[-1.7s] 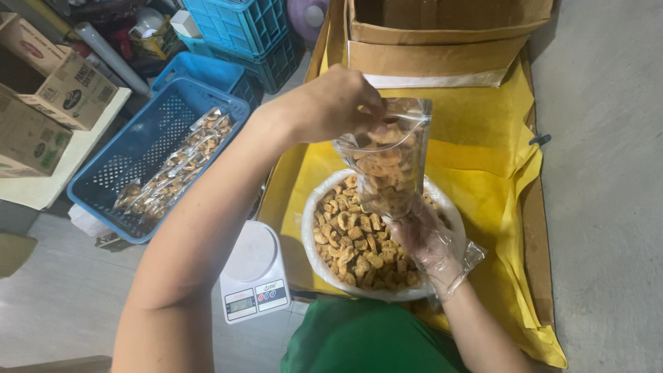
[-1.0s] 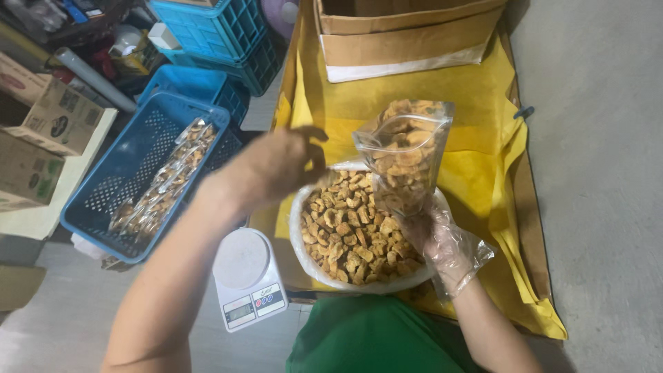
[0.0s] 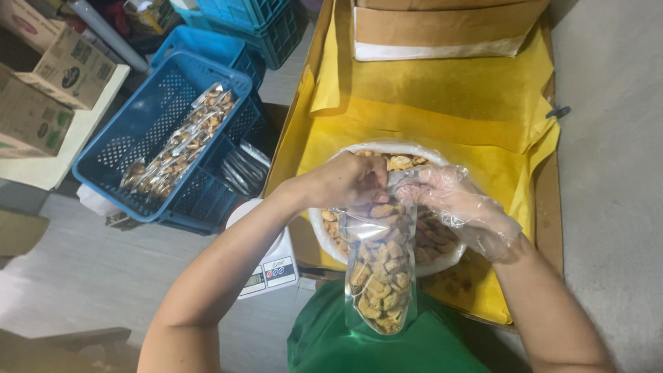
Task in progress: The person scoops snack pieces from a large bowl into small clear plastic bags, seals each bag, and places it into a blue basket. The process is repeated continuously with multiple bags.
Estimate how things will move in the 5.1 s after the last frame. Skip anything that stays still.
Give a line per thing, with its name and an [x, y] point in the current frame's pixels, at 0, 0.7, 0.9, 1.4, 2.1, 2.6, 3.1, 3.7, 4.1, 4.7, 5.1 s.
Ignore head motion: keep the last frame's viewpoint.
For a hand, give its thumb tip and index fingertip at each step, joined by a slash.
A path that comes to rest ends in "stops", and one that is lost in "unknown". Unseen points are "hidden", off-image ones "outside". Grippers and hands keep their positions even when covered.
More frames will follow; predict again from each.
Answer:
clear-front foil snack pouch: [381, 259] [380, 265] [376, 262] [319, 245] [132, 142] [170, 160] [156, 150] stops
clear-front foil snack pouch: hidden hidden hidden hidden hidden hidden hidden [230, 186] [355, 171] [369, 164] [374, 160]
left hand: [384, 199]/[380, 187] [340, 221]/[335, 209] [333, 218]/[324, 209] [272, 212]/[277, 200] [125, 142]/[126, 129] [165, 163]/[161, 152] [251, 196]/[249, 203] [231, 190]/[232, 191] [378, 213]/[375, 212] [391, 206]/[384, 205] [389, 206]/[401, 189]
right hand: [401, 194]/[390, 183] [397, 199]/[388, 193] [391, 201]/[383, 197] [302, 185]/[294, 184] [145, 134]/[138, 124] [172, 150]/[172, 147] [230, 156]/[234, 149] [322, 191]/[323, 183] [382, 213]/[381, 209] [402, 209]/[397, 204] [407, 195]/[404, 198]

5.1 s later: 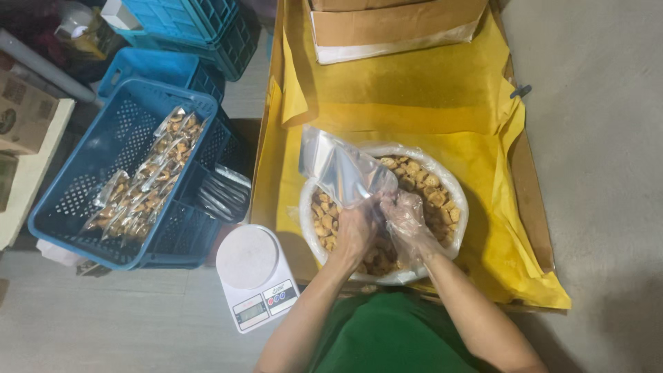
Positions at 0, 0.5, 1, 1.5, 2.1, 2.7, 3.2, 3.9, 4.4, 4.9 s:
clear-front foil snack pouch: [346, 170] [341, 194] [343, 172] [377, 198] [388, 191] [389, 194] [384, 198] [410, 183] [334, 154] [289, 173]
left hand: [368, 214]/[377, 195] [386, 224]/[389, 188] [358, 218]/[337, 185] [311, 196]/[310, 192] [309, 194]/[317, 182] [324, 201]/[317, 177] [331, 195]/[322, 188] [337, 182]/[334, 173] [303, 175]/[328, 131] [267, 196]/[276, 153]
right hand: [383, 199]/[381, 201] [392, 193]/[387, 196] [372, 201]/[374, 203] [453, 181]/[426, 173] [454, 202]/[438, 186] [474, 184]/[459, 175] [435, 196]/[424, 192] [442, 173]/[426, 169] [372, 205]/[363, 172] [355, 247]/[346, 223]

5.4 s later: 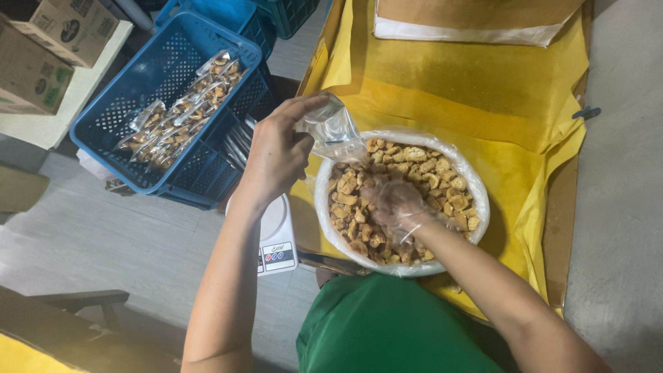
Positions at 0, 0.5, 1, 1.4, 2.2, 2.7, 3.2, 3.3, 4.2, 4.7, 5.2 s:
clear-front foil snack pouch: [336, 131] [395, 158] [405, 164] [419, 160] [422, 164] [426, 159] [398, 143] [395, 145] [375, 149] [416, 171] [418, 173]
handful of golden snack pieces: [385, 193] [464, 142] [477, 113] [472, 111] [441, 116] hidden hidden hidden hidden hidden hidden
handful of golden snack pieces: hidden hidden hidden hidden hidden hidden hidden [398, 204] [447, 171] [444, 118] [431, 155]
left hand: [303, 142]/[326, 96] [386, 161]/[395, 128] [434, 143]/[432, 108] [423, 142]/[413, 101] [422, 151]/[423, 110] [414, 156]/[429, 117] [386, 141]/[391, 105] [387, 141]/[387, 107] [355, 162]/[368, 112] [422, 160]/[426, 123] [416, 161]/[429, 134]
right hand: [364, 202]/[364, 188] [474, 132]/[460, 114] [488, 96]/[470, 72] [477, 75]/[466, 73] [436, 66]/[423, 63] [475, 96]/[461, 81] [393, 213]/[405, 187] [384, 216]/[392, 188] [443, 168]/[432, 146] [424, 133]/[426, 104] [414, 107]/[410, 97]

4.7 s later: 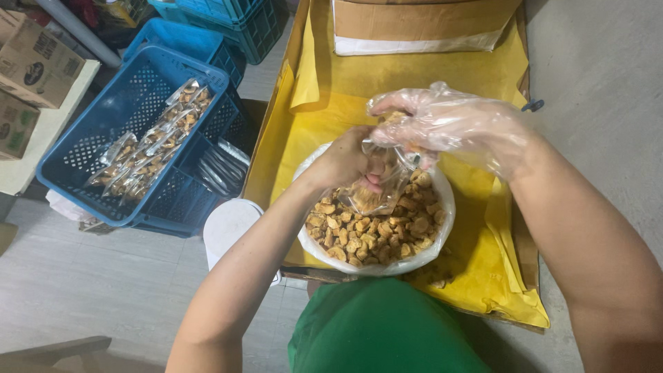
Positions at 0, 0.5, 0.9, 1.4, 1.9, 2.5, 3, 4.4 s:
clear-front foil snack pouch: [378, 178] [379, 180] [356, 163] [337, 159] [331, 158] [372, 179] [388, 174] [360, 166]
handful of golden snack pieces: [394, 126] [385, 161] hidden hidden hidden hidden hidden hidden
handful of golden snack pieces: hidden hidden hidden hidden [377, 218] [418, 116] [394, 152] hidden
left hand: [381, 168]/[383, 134] [376, 168]/[386, 144] [339, 164]/[353, 129] [322, 157]/[326, 125] [311, 157]/[318, 120] [366, 170]/[373, 135] [375, 157]/[386, 132] [340, 170]/[362, 136]
right hand: [376, 141]/[378, 116] [364, 118]/[360, 110] [421, 237]/[394, 203] [358, 231]/[351, 201] [363, 231]/[359, 210] [428, 99]/[411, 85] [420, 96]/[413, 94] [396, 225]/[386, 217]

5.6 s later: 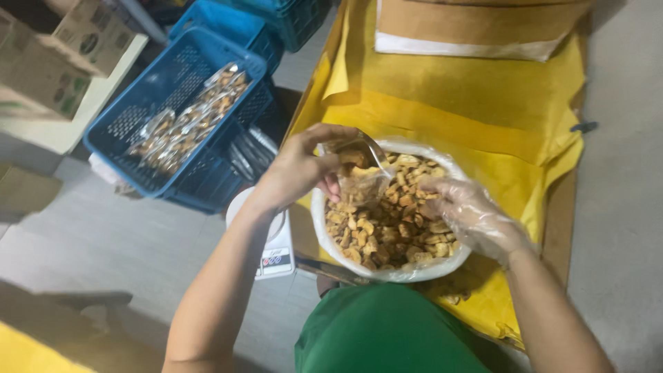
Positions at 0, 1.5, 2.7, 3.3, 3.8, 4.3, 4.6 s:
clear-front foil snack pouch: [360, 171] [203, 198] [377, 109] [377, 133] [376, 135] [374, 134] [383, 212]
left hand: [337, 165]/[353, 135] [215, 211]/[167, 156] [354, 65]/[357, 63] [353, 111]/[351, 105] [379, 97]/[386, 92] [369, 101]/[361, 97] [374, 168]/[370, 165]
right hand: [429, 206]/[418, 184] [380, 215]/[380, 197] [429, 168]/[413, 152] [423, 183]/[412, 162] [409, 186]/[394, 167] [417, 183]/[401, 167] [427, 155]/[413, 150]

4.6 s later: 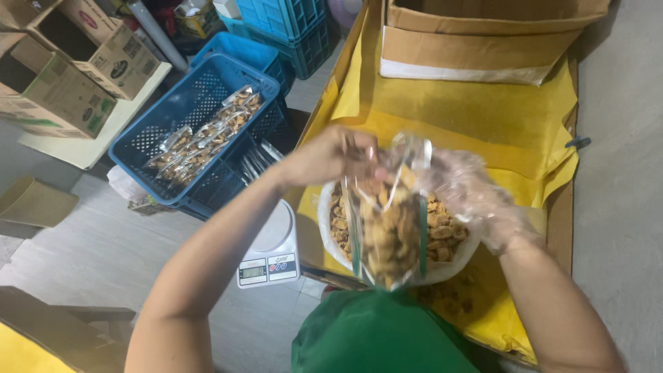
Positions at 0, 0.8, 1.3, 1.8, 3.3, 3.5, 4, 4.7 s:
clear-front foil snack pouch: [388, 216] [390, 270] [391, 270] [390, 261] [208, 150] [139, 83] [196, 121] [184, 123]
left hand: [380, 173]/[376, 172] [393, 230]/[394, 212] [387, 233]/[395, 221] [385, 206]/[393, 182] [192, 153]/[206, 130] [136, 94]/[136, 63] [193, 123]/[197, 110] [240, 176]/[241, 182]
right hand: [427, 162]/[415, 160] [403, 223]/[394, 201] [397, 229]/[390, 204] [409, 210]/[406, 200] [261, 124]/[254, 109] [216, 99]/[217, 92] [213, 136]/[221, 138] [256, 141]/[260, 139]

